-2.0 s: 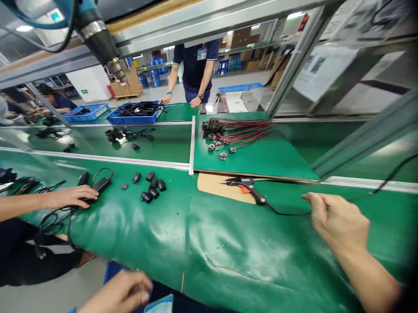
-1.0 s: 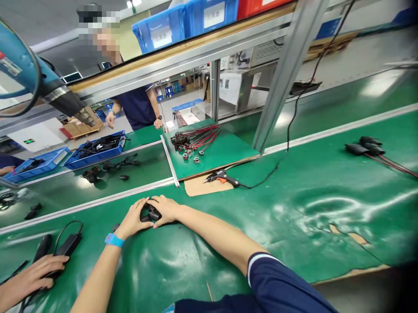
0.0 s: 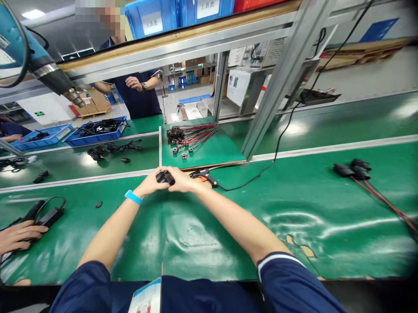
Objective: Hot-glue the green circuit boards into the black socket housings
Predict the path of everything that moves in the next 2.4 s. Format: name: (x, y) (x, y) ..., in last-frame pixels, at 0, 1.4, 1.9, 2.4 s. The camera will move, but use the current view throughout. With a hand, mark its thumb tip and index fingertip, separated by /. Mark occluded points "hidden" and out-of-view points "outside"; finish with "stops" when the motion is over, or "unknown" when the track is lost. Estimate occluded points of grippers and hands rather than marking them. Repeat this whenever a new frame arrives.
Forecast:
bunch of black socket housings: (165, 178) (203, 152) stops
left hand: (170, 185)/(169, 170) (160, 156)/(160, 152) (188, 165)/(192, 160) (159, 200)/(190, 203)
right hand: (170, 190)/(162, 172) (219, 148)/(226, 137) (214, 167)/(216, 157) (188, 224)/(190, 212)

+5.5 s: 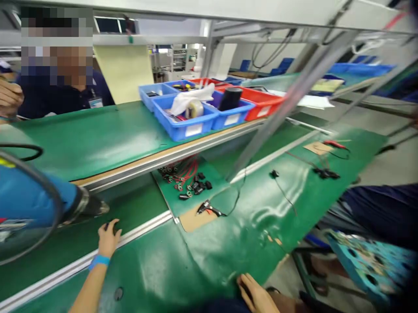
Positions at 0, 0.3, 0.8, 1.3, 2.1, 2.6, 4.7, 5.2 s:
bunch of black socket housings: (199, 185) (199, 185) (199, 185) (199, 185) (199, 185) (199, 185) (199, 185) (201, 206)
green tray board with wired circuit boards: (189, 184) (189, 184) (189, 184) (189, 184) (194, 187) (190, 188) (190, 191) (189, 202)
single black socket housing: (111, 227) (202, 201) (207, 186) (210, 190) (210, 190) (210, 190) (210, 190) (203, 211)
left hand: (121, 226)/(119, 220) (198, 215)/(199, 206) (198, 199)/(199, 191) (185, 198)/(173, 191) (168, 191)/(163, 191) unknown

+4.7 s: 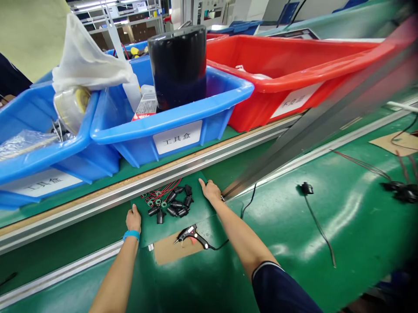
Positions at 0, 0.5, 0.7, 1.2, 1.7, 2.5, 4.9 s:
bunch of black socket housings: (179, 203) (174, 238) (174, 285) outside outside outside hidden
green tray board with wired circuit boards: (171, 205) (162, 226) (159, 251) outside outside outside hidden
single black socket housing: (160, 217) (149, 253) (143, 294) outside outside outside hidden
left hand: (139, 207)/(135, 207) (121, 238)/(120, 241) (105, 272)/(105, 273) outside outside outside outside
right hand: (201, 184)/(206, 184) (205, 208)/(211, 207) (211, 245)/(218, 242) outside outside unknown

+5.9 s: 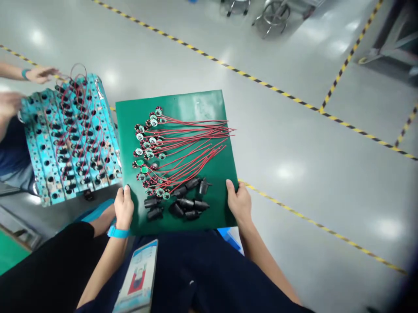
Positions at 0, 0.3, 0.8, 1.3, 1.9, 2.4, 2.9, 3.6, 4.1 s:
bunch of black socket housings: (190, 200) (192, 194) (201, 175) (178, 137) (136, 137) (93, 169) (58, 235) (52, 302) outside
green tray board with wired circuit boards: (176, 163) (181, 165) (182, 158) (155, 134) (117, 149) (84, 190) (57, 257) outside outside
single black socket housing: (155, 213) (160, 205) (177, 193) (173, 165) (155, 159) (125, 179) (94, 231) (83, 293) (106, 309)
left hand: (127, 188)/(130, 193) (133, 186)/(137, 187) (148, 191)/(152, 191) (141, 180)/(149, 178) (137, 189)/(143, 184) (121, 213)/(126, 205) (97, 267)/(104, 254) unknown
right hand: (229, 180)/(232, 183) (228, 175)/(230, 176) (226, 149)/(231, 147) (182, 99)/(190, 97) (111, 107)/(116, 100) (53, 160)/(56, 151) (12, 243)/(16, 232) outside unknown

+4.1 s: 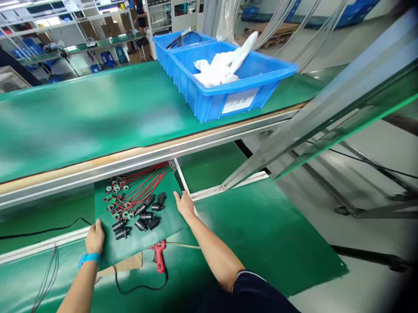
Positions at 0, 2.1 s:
bunch of black socket housings: (150, 213) (184, 190)
green tray board with wired circuit boards: (137, 209) (179, 196)
single black socket housing: (122, 233) (164, 204)
white divider strip: (184, 182) (218, 175)
left hand: (104, 221)/(102, 225) (148, 194)/(143, 193)

